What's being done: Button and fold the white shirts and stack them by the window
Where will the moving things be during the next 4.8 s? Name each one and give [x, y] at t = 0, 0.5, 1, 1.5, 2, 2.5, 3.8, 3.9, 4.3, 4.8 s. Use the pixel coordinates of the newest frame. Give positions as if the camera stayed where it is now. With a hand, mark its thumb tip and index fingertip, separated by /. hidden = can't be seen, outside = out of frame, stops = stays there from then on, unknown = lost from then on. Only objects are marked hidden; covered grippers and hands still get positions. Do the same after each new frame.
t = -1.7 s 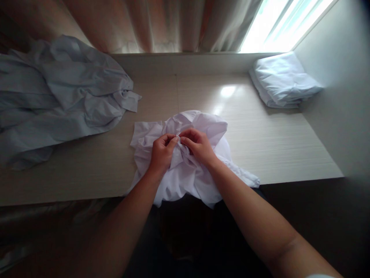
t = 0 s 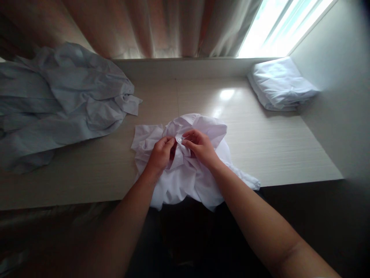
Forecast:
white button-up shirt: [186, 162] [185, 162] [185, 161] [186, 161] [186, 161] [186, 161] [186, 168] [185, 172] [183, 188] [187, 172]
left hand: [177, 140]/[176, 144] [180, 141]/[179, 144] [179, 141]/[176, 145] [179, 141]/[175, 147] [183, 144]/[180, 148] [178, 140]/[174, 143] [155, 154]/[155, 157] [148, 153]/[150, 155] [128, 136]/[132, 140] [169, 130]/[170, 132]
right hand: [181, 142]/[183, 138] [180, 146]/[180, 147] [184, 144]/[187, 146] [186, 144]/[189, 146] [187, 142]/[190, 144] [188, 138]/[193, 141] [206, 151]/[214, 154] [210, 159]/[214, 159] [219, 126]/[218, 134] [187, 128]/[187, 127]

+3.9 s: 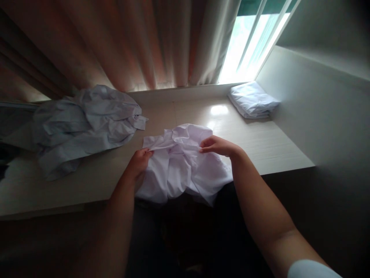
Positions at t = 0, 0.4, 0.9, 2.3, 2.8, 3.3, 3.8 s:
left hand: [156, 152]/[157, 155] [146, 136]/[148, 140] [170, 134]/[171, 137] [177, 139]/[177, 143] [176, 139]/[176, 144] stops
right hand: [201, 152]/[205, 154] [197, 125]/[199, 131] [182, 131]/[182, 132] [180, 140]/[179, 138] [181, 142]/[176, 139] [181, 140]/[178, 139] [180, 142]/[179, 141]

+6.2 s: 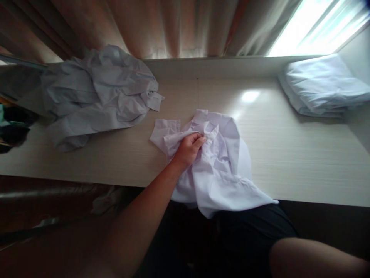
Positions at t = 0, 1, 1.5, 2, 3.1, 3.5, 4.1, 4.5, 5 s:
white button-up shirt: [210, 162] [210, 163] [211, 163] [208, 163] [205, 162] stops
left hand: [206, 138]/[203, 145] [208, 139]/[204, 146] [209, 139]/[205, 146] [202, 132]/[201, 138] [202, 132]/[201, 136] [203, 132]/[200, 137] [202, 131]/[198, 136] [201, 130]/[198, 137] [199, 130]/[199, 137]

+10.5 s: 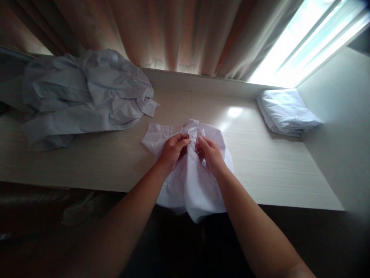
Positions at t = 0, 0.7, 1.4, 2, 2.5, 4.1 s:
left hand: [192, 140]/[190, 142] [193, 140]/[190, 145] [193, 140]/[188, 146] [191, 142]/[189, 146] [193, 141]/[190, 144] [192, 155]/[190, 150]
right hand: [198, 137]/[197, 147] [196, 141]/[198, 150] [198, 140]/[199, 149] [199, 142]/[202, 150] [200, 140]/[202, 149] [211, 132]/[207, 137]

